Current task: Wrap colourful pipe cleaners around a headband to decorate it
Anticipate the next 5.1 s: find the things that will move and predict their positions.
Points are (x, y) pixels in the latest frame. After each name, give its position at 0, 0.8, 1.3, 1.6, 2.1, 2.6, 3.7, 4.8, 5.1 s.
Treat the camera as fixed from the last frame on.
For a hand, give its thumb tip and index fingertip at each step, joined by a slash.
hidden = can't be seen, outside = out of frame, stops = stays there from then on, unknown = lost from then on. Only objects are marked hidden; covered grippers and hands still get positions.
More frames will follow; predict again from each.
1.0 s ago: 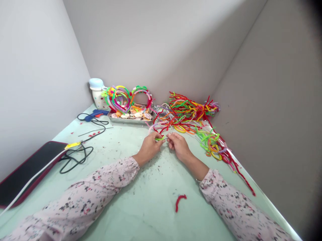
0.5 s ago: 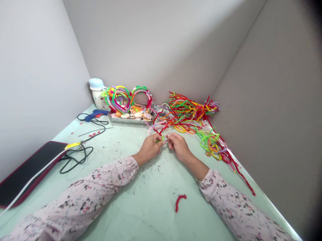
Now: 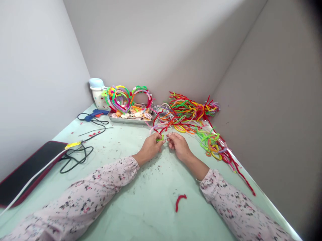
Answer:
right hand: (168, 134)/(169, 138) (168, 134)/(168, 139) (169, 135)/(167, 137) (169, 135)/(167, 137) (170, 133)/(169, 136) (166, 136)/(166, 140) (165, 138)/(164, 136) (167, 138)/(166, 135) (167, 139)/(162, 136)

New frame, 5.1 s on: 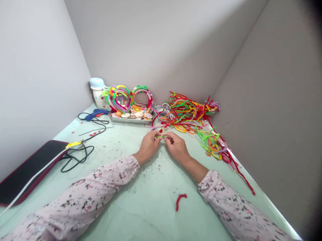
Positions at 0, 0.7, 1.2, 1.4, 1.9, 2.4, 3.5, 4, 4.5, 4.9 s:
right hand: (167, 139)/(162, 135) (168, 137)/(164, 135) (168, 138)/(164, 136) (168, 138)/(164, 136) (168, 138)/(165, 138) (166, 135)/(163, 134) (168, 131)/(165, 134) (167, 134)/(164, 139) (171, 133)/(171, 132) (166, 134)/(165, 137)

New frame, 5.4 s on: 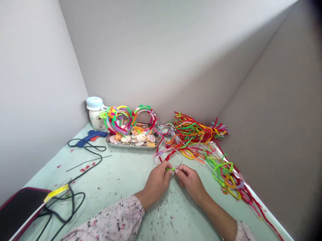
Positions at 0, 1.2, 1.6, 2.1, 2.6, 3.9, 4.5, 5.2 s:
right hand: (175, 169)/(177, 176) (176, 170)/(177, 177) (178, 169)/(175, 175) (179, 172)/(174, 168) (178, 174)/(175, 171) stops

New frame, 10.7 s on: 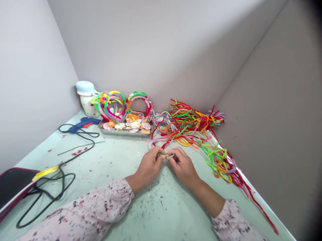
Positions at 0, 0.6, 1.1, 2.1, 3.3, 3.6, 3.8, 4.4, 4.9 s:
right hand: (169, 158)/(166, 155) (169, 158)/(167, 156) (170, 156)/(167, 159) (173, 152)/(172, 154) (175, 152)/(175, 155) (170, 155)/(168, 155) (176, 150)/(173, 152) (180, 148)/(181, 146) (174, 152)/(172, 159)

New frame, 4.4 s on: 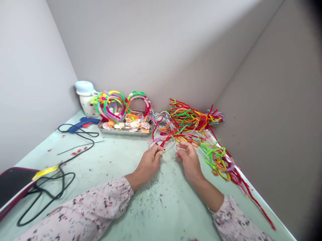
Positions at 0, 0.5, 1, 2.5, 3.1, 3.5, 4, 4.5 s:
lime green pipe cleaner: (164, 153) (167, 158) (167, 158) (165, 155) (167, 160) (167, 159) (167, 160) (163, 157)
left hand: (163, 152)/(164, 154) (166, 156)/(168, 159) (165, 156)/(166, 160) (164, 154)/(165, 158) (167, 157)/(166, 163) (166, 156)/(166, 163) (166, 157)/(164, 166) (165, 160)/(167, 157)
right hand: (179, 147)/(180, 145) (173, 150)/(171, 158) (172, 151)/(172, 159) (176, 148)/(173, 157) (173, 151)/(173, 160) (174, 150)/(173, 159) (172, 151)/(174, 161) (173, 150)/(172, 159)

